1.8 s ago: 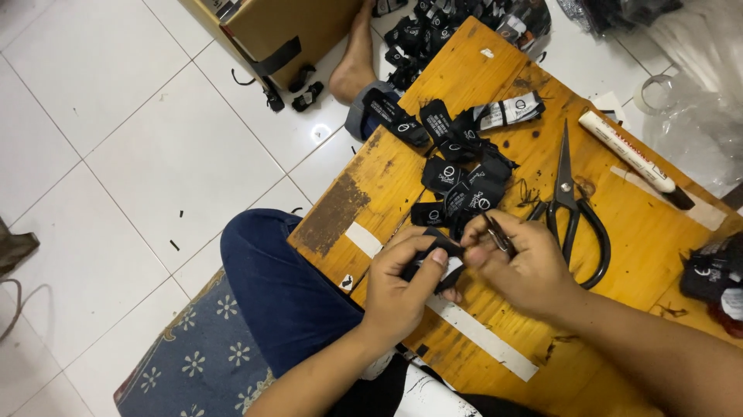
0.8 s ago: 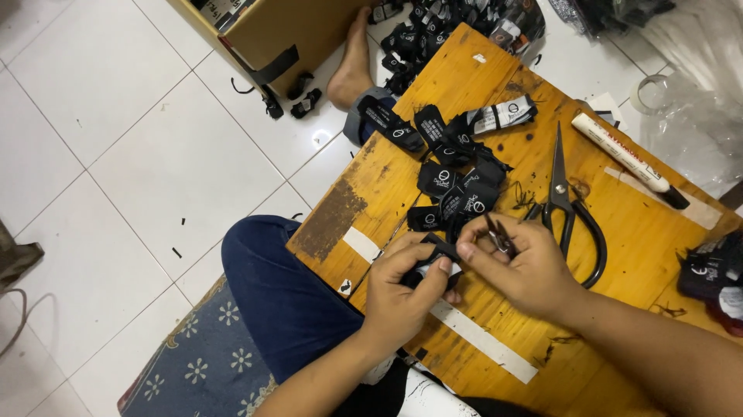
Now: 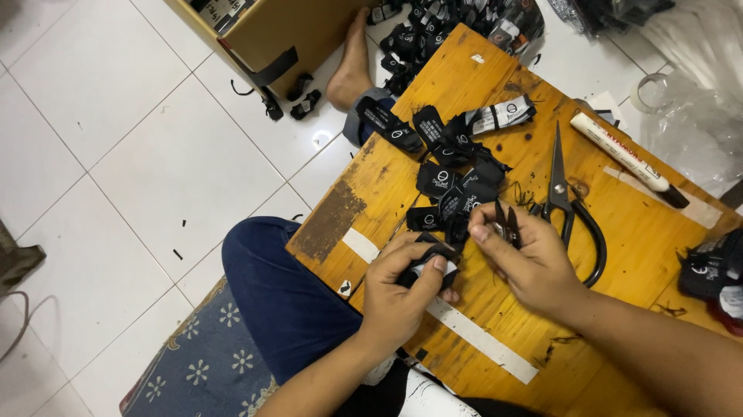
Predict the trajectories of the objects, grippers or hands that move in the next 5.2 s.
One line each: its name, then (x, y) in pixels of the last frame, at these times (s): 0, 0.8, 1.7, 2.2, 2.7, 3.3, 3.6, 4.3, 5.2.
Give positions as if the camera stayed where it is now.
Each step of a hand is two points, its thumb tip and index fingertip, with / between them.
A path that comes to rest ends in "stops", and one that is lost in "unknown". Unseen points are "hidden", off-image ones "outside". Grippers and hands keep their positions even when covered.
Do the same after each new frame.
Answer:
small black thread snips: (509, 228) (519, 220) (523, 216) (467, 255) (464, 262) hidden hidden hidden (492, 284)
left hand: (444, 260)/(452, 260) (456, 266)/(467, 266) (456, 266)/(460, 270) (438, 261)/(449, 261) (448, 263)/(455, 269) (449, 262)/(458, 267) (450, 263)/(458, 267) (450, 264)/(459, 266) (417, 262)/(446, 258)
right hand: (475, 232)/(468, 239) (493, 222)/(477, 233) (491, 221)/(481, 226) (469, 244)/(469, 288) (463, 249)/(477, 291) (462, 244)/(486, 289) (463, 244)/(482, 291) (468, 242)/(479, 287) (444, 281)/(444, 266)

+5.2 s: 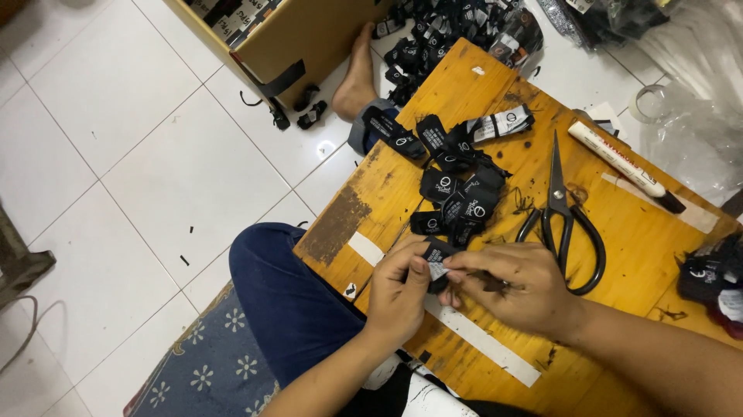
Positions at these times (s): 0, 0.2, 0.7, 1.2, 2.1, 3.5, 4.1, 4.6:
bundle of black and white fabric labels: (437, 264) (441, 263) (442, 270) (439, 265) (435, 263) (441, 264) (430, 262) (406, 253)
small black thread snips: (493, 281) (494, 272) (498, 259) (501, 250) (505, 239) (527, 218) (512, 225) (468, 253)
left hand: (422, 259)/(449, 257) (424, 258)/(452, 254) (454, 266)/(451, 257) (450, 256)/(448, 267) (451, 260)/(456, 264) (459, 265)/(461, 267) (446, 258)/(448, 271) (418, 244)/(423, 258)
right hand: (447, 279)/(447, 264) (462, 268)/(455, 254) (467, 253)/(457, 250) (461, 262)/(461, 254) (467, 257)/(458, 243) (503, 218)/(494, 241) (480, 229)/(469, 239) (472, 239)/(467, 277)

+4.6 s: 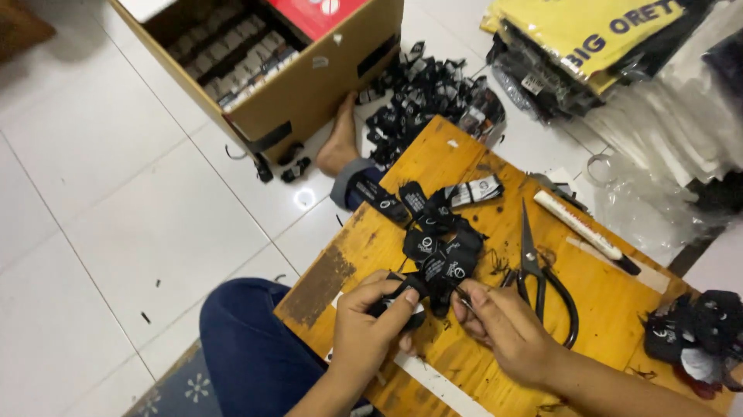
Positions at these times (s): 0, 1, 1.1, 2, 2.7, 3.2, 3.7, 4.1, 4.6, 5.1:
bundle of black and white fabric labels: (402, 300) (402, 283) (403, 284) (407, 286) (410, 286) (414, 290) stops
small black thread snips: (467, 302) (452, 295) (451, 295) (454, 292) (457, 292) stops
left hand: (416, 291)/(420, 307) (417, 274)/(421, 289) (420, 275)/(423, 289) (422, 278)/(430, 286) (425, 280)/(432, 284) (430, 284)/(437, 288) stops
right hand: (473, 289)/(463, 327) (455, 275)/(452, 323) (454, 278)/(453, 325) (457, 276)/(459, 327) (460, 277)/(460, 325) stops

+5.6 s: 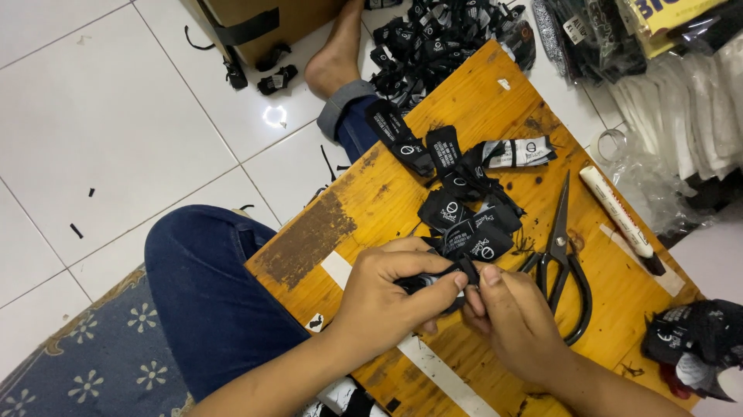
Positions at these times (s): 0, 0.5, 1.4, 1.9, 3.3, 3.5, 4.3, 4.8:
small black thread snips: (478, 286) (506, 289) (520, 317) (527, 298) (481, 282) (478, 283) (478, 284) (500, 277)
left hand: (462, 279)/(467, 282) (457, 275)/(459, 283) (452, 269)/(470, 275) (472, 299)/(476, 288) (459, 272)/(453, 281) stops
right hand: (485, 267)/(481, 318) (526, 289)/(484, 299) (471, 305)/(468, 297) (488, 291)/(482, 289) (492, 288)/(467, 312) (488, 284)/(465, 314) (487, 278)/(474, 318) (511, 274)/(488, 315)

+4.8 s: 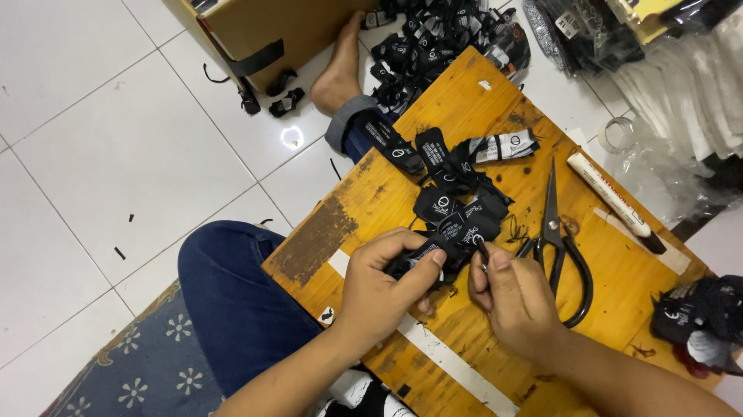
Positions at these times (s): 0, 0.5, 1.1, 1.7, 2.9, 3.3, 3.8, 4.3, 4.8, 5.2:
bundle of black and white fabric labels: (423, 261) (425, 262) (426, 261) (512, 196) (621, 200) (616, 208) (639, 199) (638, 202) (628, 194) (632, 196)
small black thread snips: (484, 258) (470, 265) (471, 263) (604, 259) (706, 252) (703, 240) outside outside (678, 227) (657, 219)
left hand: (442, 256)/(439, 264) (443, 256)/(442, 266) (442, 255)/(441, 268) (539, 187)/(533, 199) (610, 184)/(645, 135) (662, 219)/(648, 224) (670, 208)/(661, 224) (672, 206)/(669, 214) (669, 201)/(657, 205) (674, 202)/(665, 213)
right hand: (491, 253)/(477, 295) (476, 265)/(465, 303) (477, 263)/(469, 302) (589, 272)/(563, 271) (658, 225)/(658, 218) (659, 218)/(658, 210) (700, 212)/(686, 201) (674, 212)/(672, 203) (716, 216)/(639, 252) (687, 211)/(634, 256)

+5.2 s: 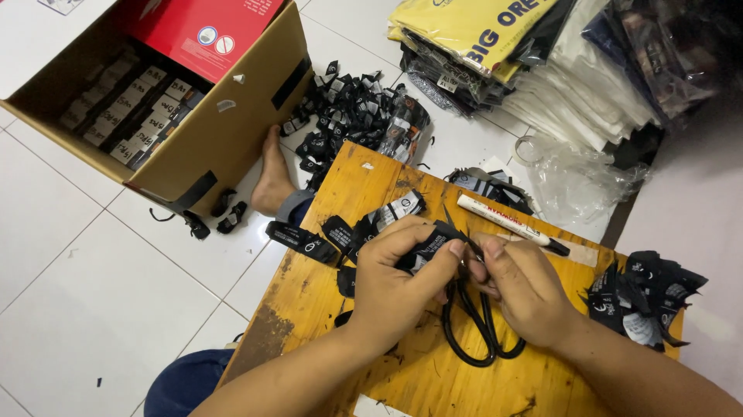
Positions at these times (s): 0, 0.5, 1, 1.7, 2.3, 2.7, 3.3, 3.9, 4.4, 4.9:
right hand: (485, 242)/(481, 285) (480, 239)/(481, 286) (482, 239)/(485, 288) stops

